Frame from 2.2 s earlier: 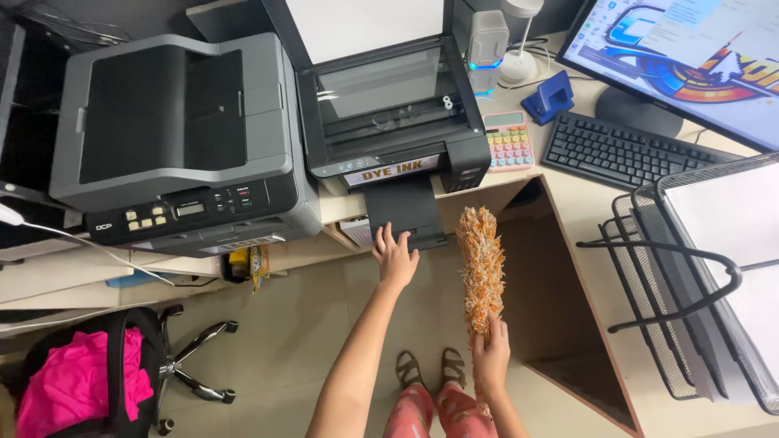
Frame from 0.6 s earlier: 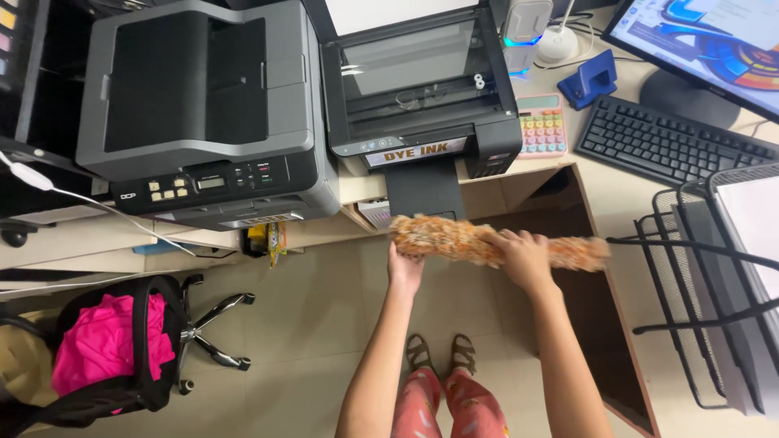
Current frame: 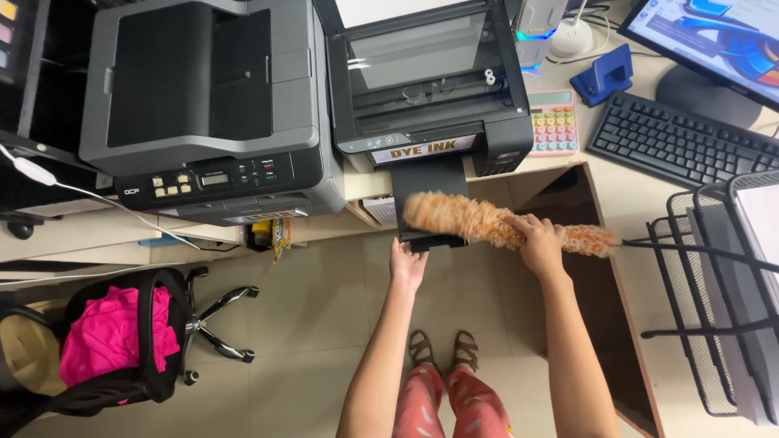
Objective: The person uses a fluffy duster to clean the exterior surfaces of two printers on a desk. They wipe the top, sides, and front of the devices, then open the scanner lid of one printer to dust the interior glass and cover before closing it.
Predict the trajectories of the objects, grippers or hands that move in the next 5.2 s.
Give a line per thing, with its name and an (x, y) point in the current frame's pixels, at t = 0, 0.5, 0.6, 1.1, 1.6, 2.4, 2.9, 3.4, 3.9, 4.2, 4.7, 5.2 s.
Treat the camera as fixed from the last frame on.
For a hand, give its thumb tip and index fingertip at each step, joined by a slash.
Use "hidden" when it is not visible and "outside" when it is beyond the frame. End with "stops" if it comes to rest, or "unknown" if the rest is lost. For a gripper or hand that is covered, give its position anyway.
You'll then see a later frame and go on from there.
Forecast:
orange and white fluffy duster: (509, 229) (502, 224) (508, 223) (499, 229) (508, 237) (505, 240) (504, 240) (540, 250) (540, 282) (543, 286) (562, 292) (499, 283)
black printer output tray: (430, 195) (429, 198) (429, 195) (431, 216) (432, 201) (428, 197) (428, 194) (429, 193) (431, 193) (429, 195) stops
left hand: (395, 238)/(408, 234) (399, 239)/(412, 235) (395, 240)/(408, 234) (388, 240)/(402, 231) (404, 233)/(403, 226) (403, 229)/(399, 220) (399, 228)/(394, 222) (436, 212)/(409, 174) (438, 220)/(425, 179) (441, 221)/(429, 180) (442, 213)/(424, 181) (384, 226)/(393, 227)
right hand: (517, 238)/(504, 224) (512, 238)/(495, 219) (517, 231)/(498, 214) (519, 238)/(505, 217) (509, 246)/(496, 230) (515, 249)/(493, 233) (513, 252)/(491, 233) (546, 260)/(526, 239) (537, 288)/(523, 264) (534, 289)/(525, 268) (553, 294)/(544, 270) (508, 300)/(496, 278)

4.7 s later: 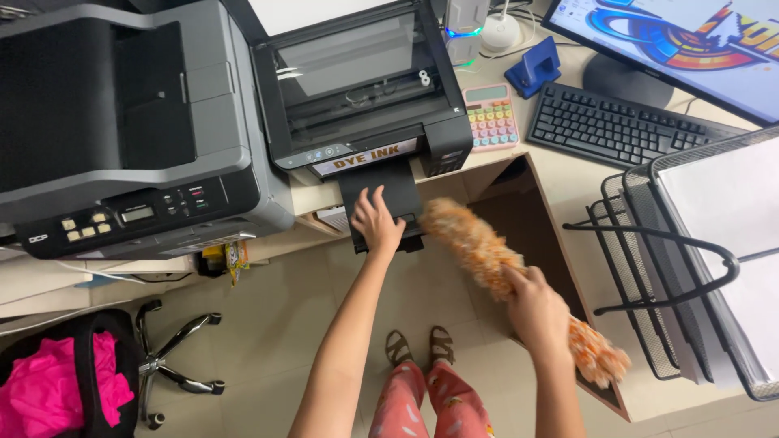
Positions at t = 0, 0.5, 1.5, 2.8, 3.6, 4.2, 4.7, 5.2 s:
orange and white fluffy duster: (520, 290) (460, 286) (454, 253) (475, 260) (468, 259) (471, 202) (465, 154) (471, 100)
black printer output tray: (386, 204) (378, 213) (375, 268) (417, 235) (442, 158) (408, 94) (393, 76) (420, 19)
left hand: (401, 219)/(378, 188) (344, 236)/(354, 235) (362, 255)/(373, 245) (379, 252)/(385, 251) (378, 216)/(390, 208) (385, 179)/(392, 177) (378, 168)/(384, 159) (379, 161)/(387, 166)
right hand: (512, 292)/(501, 269) (470, 303)/(456, 282) (459, 275)/(449, 256) (482, 285)/(479, 254) (479, 279)/(469, 254) (477, 215)/(467, 193) (480, 170)/(475, 148) (468, 118)/(470, 92)

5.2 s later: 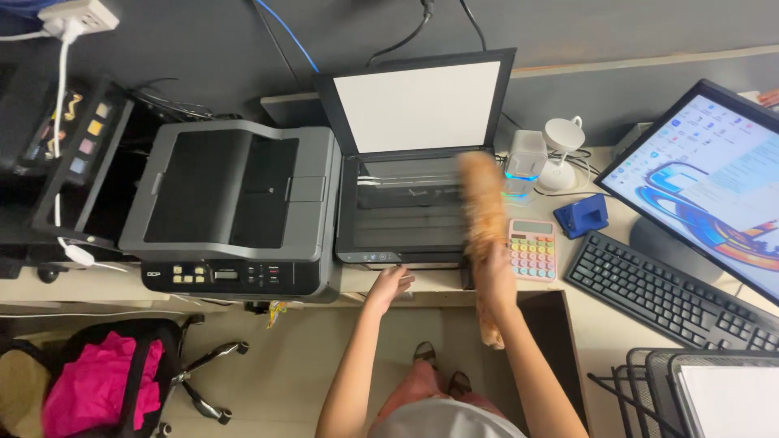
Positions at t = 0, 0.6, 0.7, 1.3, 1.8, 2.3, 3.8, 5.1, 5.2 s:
orange and white fluffy duster: (487, 247) (486, 233) (459, 240) (510, 214) (521, 221) (519, 271) (427, 231) (459, 291) (445, 285)
black scanner lid with white underside: (417, 106) (417, 106) (417, 106) (427, 117) (414, 163) (416, 195) stops
left hand: (403, 266)/(410, 270) (400, 197)/(400, 194) (407, 182)/(408, 176) (423, 110)/(419, 69) (432, 204)/(428, 165) (434, 272)/(427, 237) (403, 245)/(381, 219) (425, 298)/(409, 269) (403, 295)/(385, 267)
right hand: (482, 260)/(487, 241) (482, 241)/(491, 221) (466, 253)/(464, 229) (510, 245)/(520, 220) (518, 244)/(531, 227) (521, 289)/(532, 271) (431, 251)/(424, 231) (466, 309)/(467, 285) (449, 296)/(455, 274)

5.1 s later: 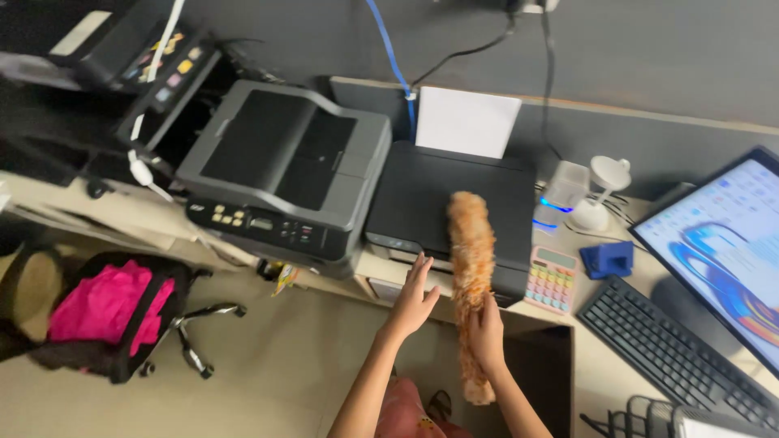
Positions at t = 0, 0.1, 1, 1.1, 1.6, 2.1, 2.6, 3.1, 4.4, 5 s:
orange and white fluffy duster: (472, 292) (460, 283) (298, 150) (287, 167) (336, 119) (325, 122) (323, 151) (345, 178) (379, 163) (375, 164)
left hand: (439, 288)/(431, 258) (420, 278)/(410, 249) (234, 192)/(224, 179) (229, 185)/(222, 175) (215, 164)/(201, 151) (220, 163)/(208, 155) (218, 161)/(211, 153) (227, 160)/(219, 152) (281, 179)/(275, 164) (277, 207)/(266, 188)
right hand: (475, 311)/(482, 289) (462, 294)/(473, 275) (303, 159)/(288, 143) (304, 167)/(283, 152) (343, 131)/(329, 110) (335, 138)/(317, 115) (347, 162)/(317, 149) (375, 178)/(343, 175) (388, 170)/(375, 152) (374, 179)/(369, 158)

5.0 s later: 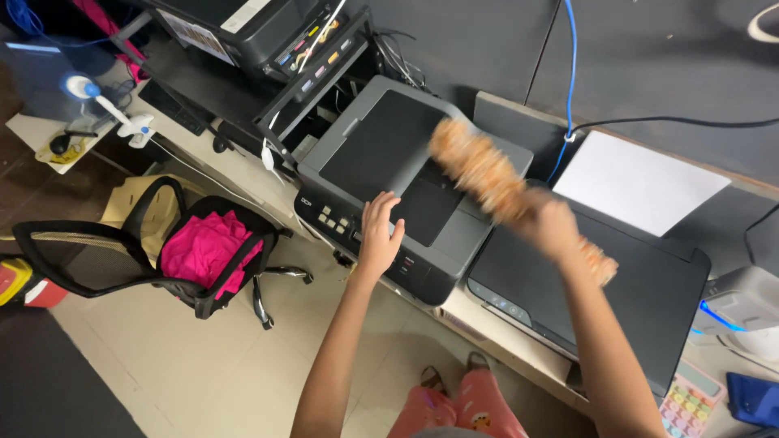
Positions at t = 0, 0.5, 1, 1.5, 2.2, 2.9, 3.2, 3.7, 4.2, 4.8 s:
orange and white fluffy duster: (521, 204) (518, 209) (505, 246) (488, 230) (489, 242) (485, 237) (488, 240) (496, 228) (515, 197) (509, 189)
left hand: (401, 221)/(397, 199) (386, 215)/(375, 197) (384, 229)/(367, 215) (391, 240)/(374, 220) (398, 238)/(376, 220) (403, 238)/(375, 219) (408, 238)/(378, 218) (422, 231)/(398, 207) stops
right hand: (514, 221)/(517, 196) (522, 226)/(514, 207) (514, 261)/(500, 236) (492, 243)/(479, 221) (491, 247)/(479, 228) (493, 243)/(476, 230) (498, 243)/(479, 229) (503, 234)/(490, 219) (509, 204)/(507, 176) (505, 189)/(500, 169)

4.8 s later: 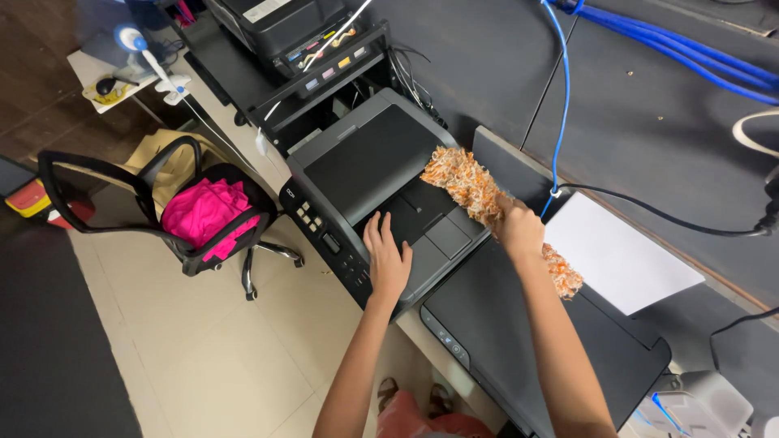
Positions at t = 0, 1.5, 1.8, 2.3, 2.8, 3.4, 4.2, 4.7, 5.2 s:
orange and white fluffy duster: (502, 219) (493, 231) (513, 237) (484, 237) (483, 238) (454, 278) (517, 233) (496, 229) (485, 222)
right hand: (498, 217)/(498, 197) (488, 229)/(491, 212) (508, 250)/(513, 223) (476, 251)/(478, 224) (472, 251)/(478, 225) (461, 289)/(456, 264) (510, 228)/(502, 214) (479, 234)/(483, 217) (469, 221)/(473, 211)

